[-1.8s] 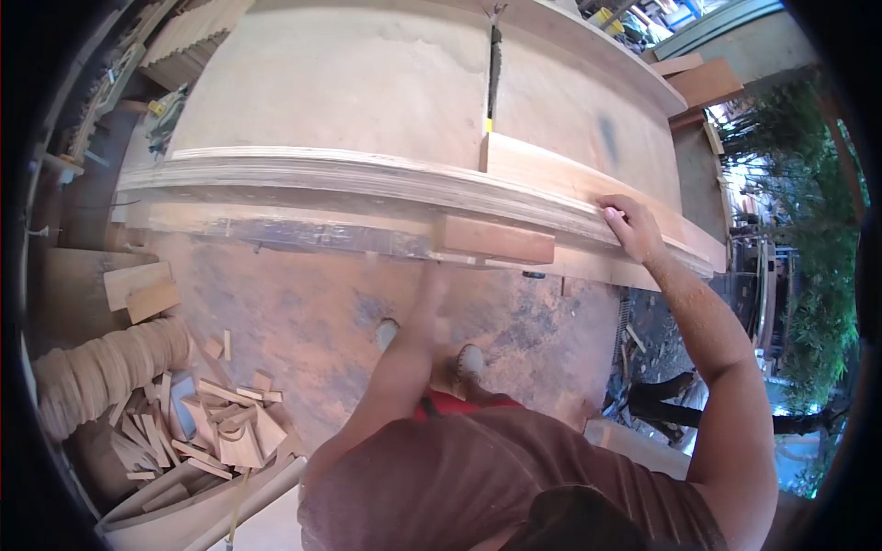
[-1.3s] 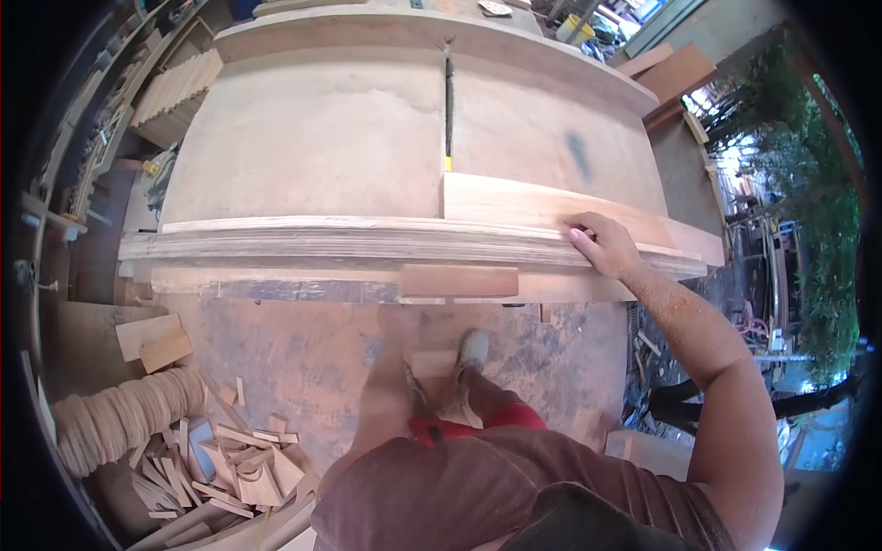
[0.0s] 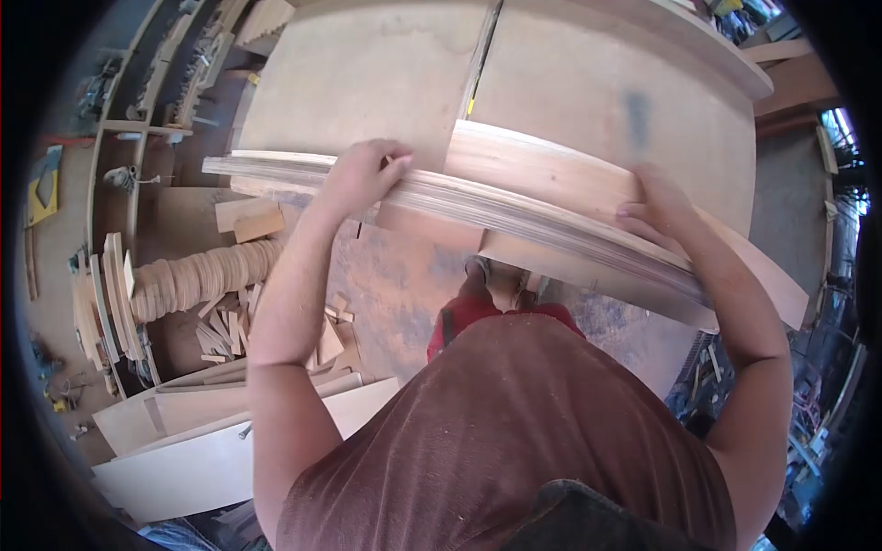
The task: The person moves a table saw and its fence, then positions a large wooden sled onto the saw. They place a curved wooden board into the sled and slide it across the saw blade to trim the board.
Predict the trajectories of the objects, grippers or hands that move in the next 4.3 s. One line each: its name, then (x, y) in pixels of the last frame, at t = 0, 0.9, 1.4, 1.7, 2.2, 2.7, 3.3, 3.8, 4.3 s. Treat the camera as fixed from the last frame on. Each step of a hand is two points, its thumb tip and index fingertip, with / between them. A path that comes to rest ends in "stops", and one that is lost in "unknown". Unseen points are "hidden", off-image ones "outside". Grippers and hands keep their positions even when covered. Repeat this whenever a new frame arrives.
long pale wooden board: (634, 196) (599, 189) (602, 190) (602, 196) (623, 208) (610, 205) (622, 180) (624, 166) (642, 170)
left hand: (404, 152)/(403, 144) (454, 168)/(441, 168) (454, 169)/(442, 169) (455, 168)/(448, 166) (459, 172)/(448, 171) (461, 164)/(469, 140) (474, 127)/(466, 108) (471, 121)/(456, 112) (473, 121)/(458, 109)
right hand: (626, 209)/(634, 172) (622, 210)/(625, 173) (622, 205)/(630, 179) (626, 203)/(630, 178) (621, 201)/(633, 174) (718, 252)/(729, 231) (769, 253)/(774, 235) (703, 204)/(695, 205) (763, 278)/(761, 286)

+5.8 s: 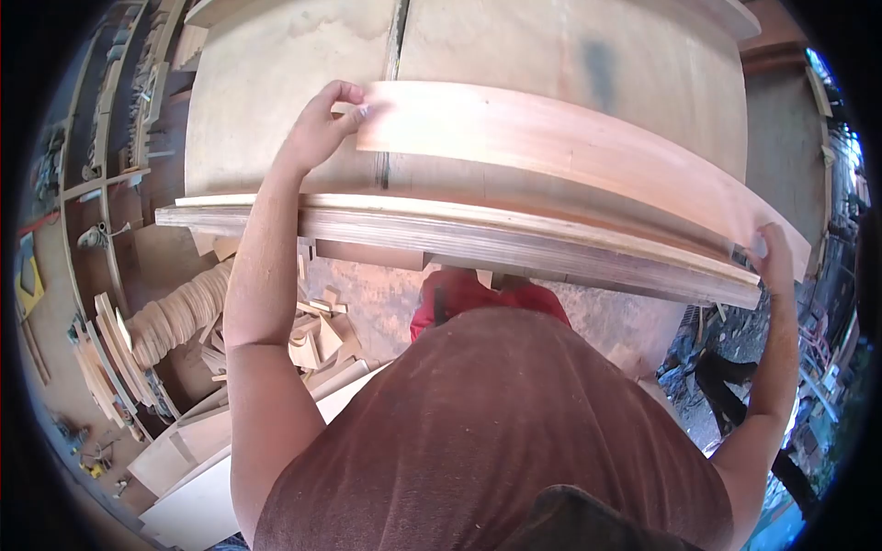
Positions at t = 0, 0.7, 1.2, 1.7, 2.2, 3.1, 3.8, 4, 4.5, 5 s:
long pale wooden board: (586, 145) (575, 177) (612, 192) (566, 176) (570, 174) (588, 177) (613, 142) (604, 136) (609, 152) (607, 147)
left hand: (369, 107)/(362, 96) (391, 155)/(384, 145) (409, 157)/(403, 153) (394, 159)/(395, 151) (394, 160)/(387, 158) (403, 158)/(397, 159) (415, 323)/(410, 316) (424, 296)/(421, 294) (344, 191)/(351, 179) (405, 195)/(422, 196)
right hand: (757, 245)/(765, 228) (752, 226)/(761, 207) (737, 227)/(741, 208) (729, 226)/(739, 204) (738, 232)/(745, 185) (610, 209)/(632, 140) (616, 149)/(608, 114) (616, 149)/(608, 116) (593, 167)/(615, 127) (606, 172)/(621, 127)

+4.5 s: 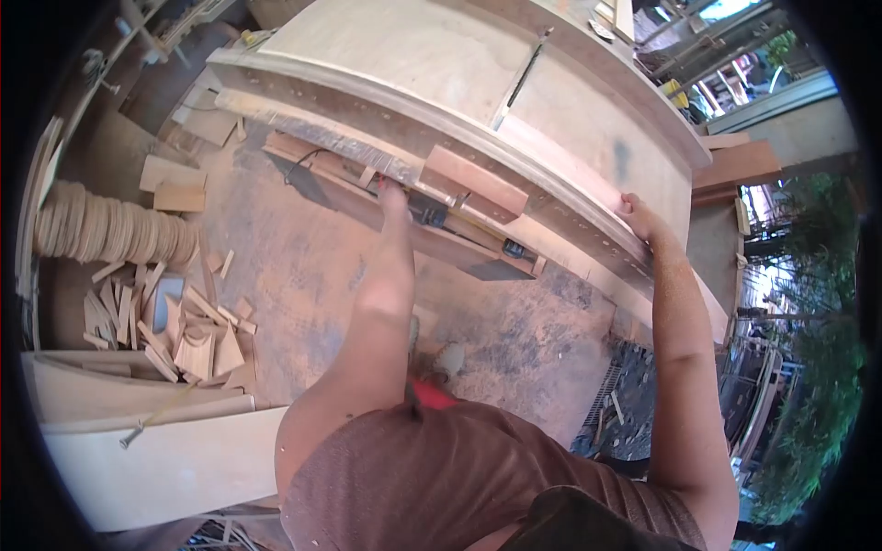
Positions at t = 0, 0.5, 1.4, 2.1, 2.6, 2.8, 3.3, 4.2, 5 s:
long pale wooden board: (620, 202) (616, 202) (620, 201) (619, 209) (620, 207) (621, 208) (634, 219) (651, 182) (653, 154)
large plywood crosscut sled: (510, 90) (510, 90) (510, 90) (510, 90) (510, 90) (510, 90) (520, 85) (534, 53) (538, 36)
left hand: (391, 166)/(395, 163) (426, 204)/(433, 215) (424, 199)/(424, 199) (402, 184)/(396, 181) (393, 178)/(397, 177) (472, 246)/(471, 246) (627, 197)/(619, 196) (630, 128)/(619, 129) (633, 99)/(623, 100)
right hand: (613, 207)/(624, 191) (614, 216)/(626, 193) (615, 216)/(626, 195) (612, 217)/(627, 193) (612, 216)/(625, 194) (612, 213)/(625, 191) (608, 209)/(622, 189) (625, 153)/(625, 138) (627, 128)/(624, 115)

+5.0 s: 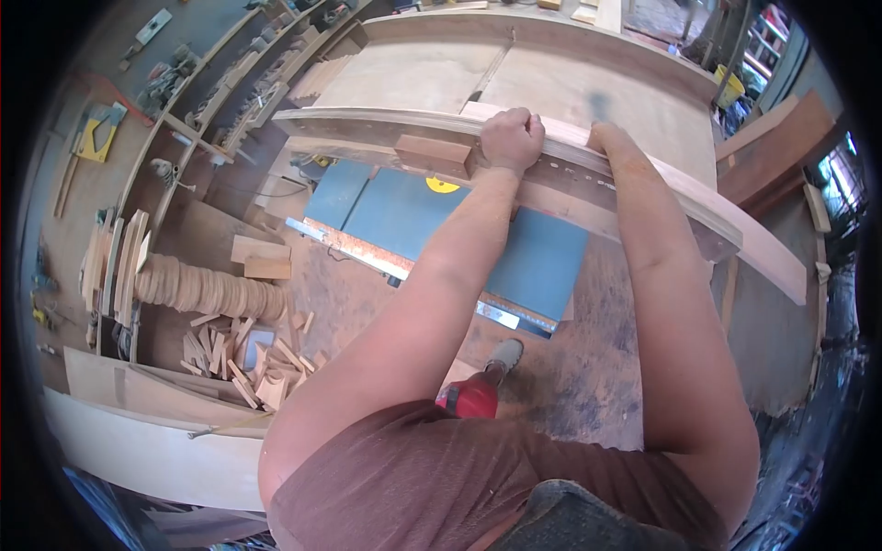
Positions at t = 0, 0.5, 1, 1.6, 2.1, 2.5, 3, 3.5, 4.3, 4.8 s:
long pale wooden board: (648, 165) (620, 143) (627, 151) (654, 168) (670, 177) (671, 148) (674, 114) (674, 114) (668, 132) (674, 123)
large plywood crosscut sled: (489, 80) (497, 77) (497, 77) (497, 77) (502, 80) (493, 79) (490, 78) (499, 84) (514, 74) (515, 79)
left hand: (536, 115)/(528, 121) (421, 309)/(426, 319) (386, 300)/(391, 304) (631, 174)/(629, 161) (653, 151)/(630, 159) stops
right hand: (593, 146)/(592, 131) (598, 134)/(597, 125) (597, 140)/(600, 129) (611, 149)/(613, 129) (757, 215)/(758, 229) (744, 175)/(748, 194) (690, 167)/(679, 150) (691, 193)/(686, 180) (742, 177)/(746, 190) (732, 178)/(729, 171)

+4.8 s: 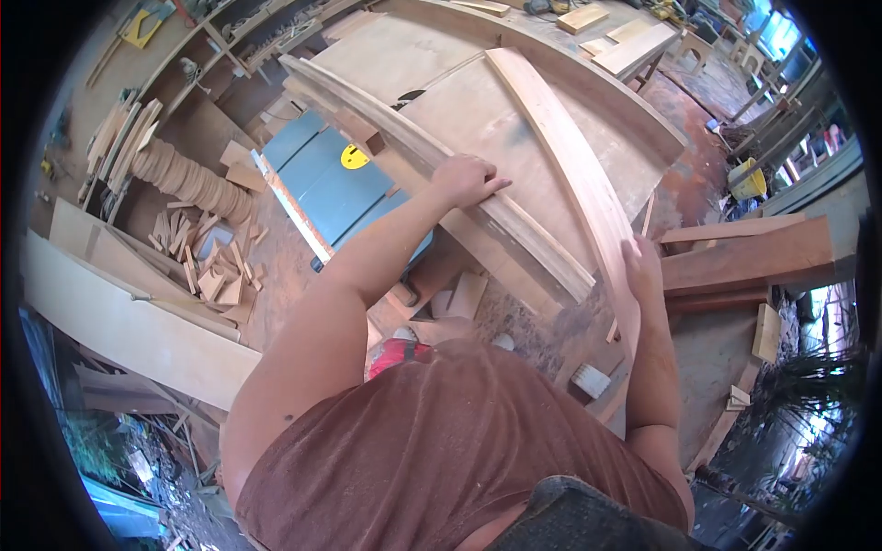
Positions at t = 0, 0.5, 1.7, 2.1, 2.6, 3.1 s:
long pale wooden board: (582, 165) (529, 158) (529, 158) (531, 243) (576, 353) (728, 295)
large plywood crosscut sled: (441, 85) (420, 80) (334, 128) (353, 136) (355, 149) (355, 149)
left hand: (506, 179)/(485, 180) (448, 141)/(440, 143) (351, 227)/(348, 222) (354, 226)/(349, 224) (498, 335)/(527, 296) (736, 389)/(737, 304)
right hand: (621, 243)/(631, 236) (489, 224)/(525, 210) (404, 324)/(435, 308) (579, 366)/(589, 378) (635, 467)/(652, 475) unknown

